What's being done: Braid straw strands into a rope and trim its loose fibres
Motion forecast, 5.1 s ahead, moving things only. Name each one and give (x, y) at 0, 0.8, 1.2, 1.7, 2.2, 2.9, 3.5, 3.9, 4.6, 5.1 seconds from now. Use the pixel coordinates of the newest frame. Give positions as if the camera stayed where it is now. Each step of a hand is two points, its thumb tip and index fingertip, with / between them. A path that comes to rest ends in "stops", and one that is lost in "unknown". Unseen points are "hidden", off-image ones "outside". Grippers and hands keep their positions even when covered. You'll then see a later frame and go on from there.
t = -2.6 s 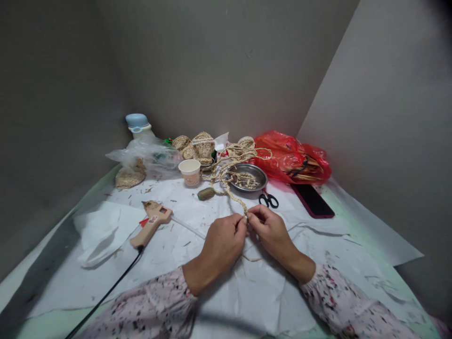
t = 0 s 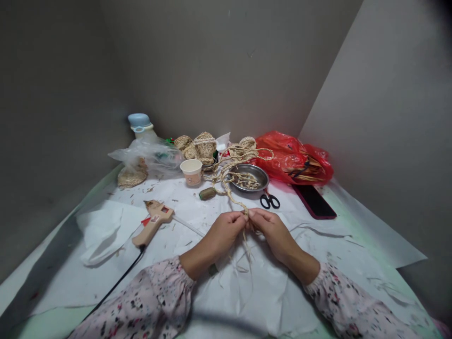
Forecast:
braided straw rope: (241, 205) (241, 204) (241, 205) (241, 205) (243, 202) (249, 199) (249, 200) (243, 204) (238, 205) (238, 202)
left hand: (250, 216)/(249, 230) (248, 218)/(247, 230) (247, 218)/(247, 230) (246, 217)/(244, 230) (241, 217)/(242, 225) (250, 226)/(251, 241) (240, 206)/(243, 208) (248, 218)/(249, 229) (238, 216)/(239, 227) (242, 213)/(242, 224)
right hand: (250, 212)/(245, 221) (246, 217)/(245, 229) (246, 219)/(240, 222) (247, 221)/(243, 222) (247, 217)/(245, 219) (251, 210)/(249, 212) (253, 210)/(252, 214) (248, 215)/(245, 218) (247, 218)/(242, 219) (243, 230)/(237, 226)

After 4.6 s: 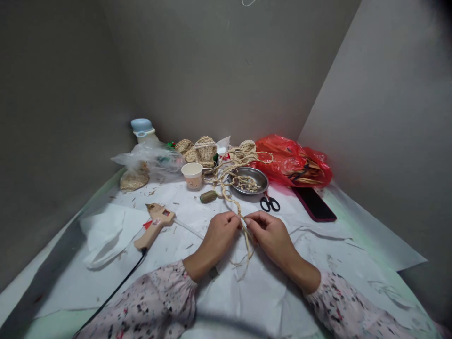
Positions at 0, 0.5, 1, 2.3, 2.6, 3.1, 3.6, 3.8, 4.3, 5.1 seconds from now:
braided straw rope: (238, 208) (238, 205) (242, 208) (247, 205) (249, 203) (250, 201) (241, 206) (240, 207) (236, 207) (242, 207)
left hand: (238, 219)/(239, 230) (242, 216)/(242, 227) (256, 228)/(252, 241) (248, 228)/(250, 240) (250, 229)/(254, 240) (242, 214)/(245, 218) (246, 221)/(246, 234) (242, 224)/(242, 236) (239, 216)/(235, 232) (244, 224)/(245, 233)
right hand: (247, 221)/(243, 223) (244, 233)/(237, 229) (250, 215)/(251, 227) (249, 216)/(248, 222) (251, 212)/(249, 219) (252, 210)/(251, 217) (248, 217)/(244, 221) (250, 220)/(243, 219) (247, 228)/(239, 226) (247, 221)/(241, 223)

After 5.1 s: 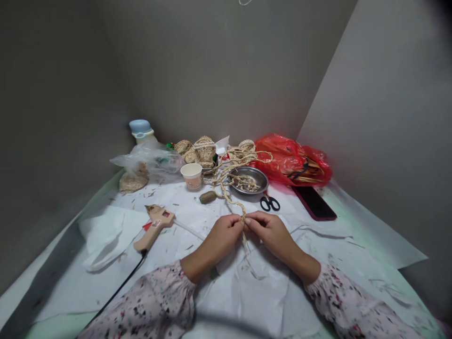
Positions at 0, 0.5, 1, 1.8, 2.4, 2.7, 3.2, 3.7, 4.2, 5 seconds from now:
braided straw rope: (242, 207) (246, 205) (250, 201) (246, 203) (240, 207) (238, 205) (238, 203) (242, 206) (246, 204) (246, 204)
left hand: (244, 224)/(246, 233) (242, 219)/(242, 232) (250, 226)/(252, 241) (250, 221)/(254, 230) (240, 223)/(238, 236) (240, 217)/(240, 230) (241, 213)/(243, 225) (243, 223)/(245, 233) (242, 221)/(243, 229) (247, 227)/(248, 235)

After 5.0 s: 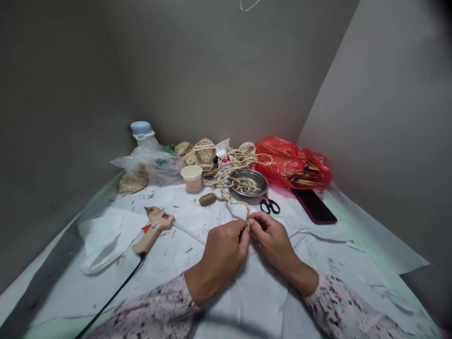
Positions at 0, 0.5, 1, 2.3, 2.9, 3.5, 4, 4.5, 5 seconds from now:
braided straw rope: (246, 207) (248, 206) (247, 206) (236, 208) (239, 206) (239, 205) (235, 211) (235, 210) (234, 208)
left hand: (247, 231)/(248, 239) (248, 226)/(246, 245) (252, 231)/(247, 249) (241, 220)/(237, 235) (243, 220)/(244, 231) (245, 216)/(244, 230) (249, 221)/(246, 235) (245, 224)/(250, 228) (242, 225)/(240, 233)
right hand: (251, 221)/(247, 222) (250, 220)/(247, 220) (251, 220)/(249, 222) (246, 229)/(239, 226) (251, 221)/(248, 221) (248, 226)/(243, 225) (255, 221)/(242, 210) (250, 225)/(239, 220) (249, 227)/(239, 225)

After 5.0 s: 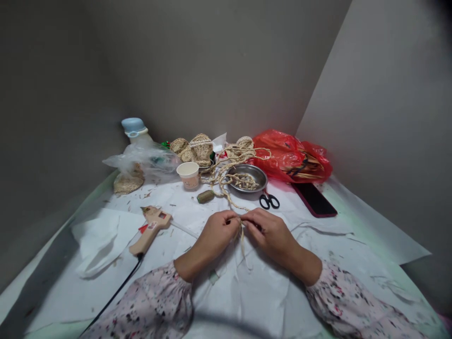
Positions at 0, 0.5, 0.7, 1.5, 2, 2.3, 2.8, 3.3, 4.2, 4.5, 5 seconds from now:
braided straw rope: (232, 206) (240, 209) (227, 202) (223, 203) (221, 204) (221, 203) (210, 181) (192, 177) (218, 189) stops
olive thread spool: (206, 197) (206, 197) (206, 197) (206, 197) (206, 197) (206, 197) hidden hidden (248, 201) (238, 208) (238, 212)
left hand: (241, 223)/(239, 232) (233, 205)/(239, 207) (248, 217)/(252, 210) (247, 219)/(247, 229) (246, 221)/(247, 227) (248, 221)/(249, 231) (210, 194)/(213, 196) (189, 187)/(193, 187) (220, 200)/(220, 204) stops
right hand: (248, 225)/(238, 224) (252, 216)/(248, 216) (248, 220)/(243, 217) (246, 220)/(243, 218) (244, 219)/(242, 218) (245, 218)/(244, 223) (237, 211)/(235, 215) (208, 204)/(202, 200) (244, 214)/(241, 196) (241, 211)/(237, 197) (234, 220)/(239, 204)

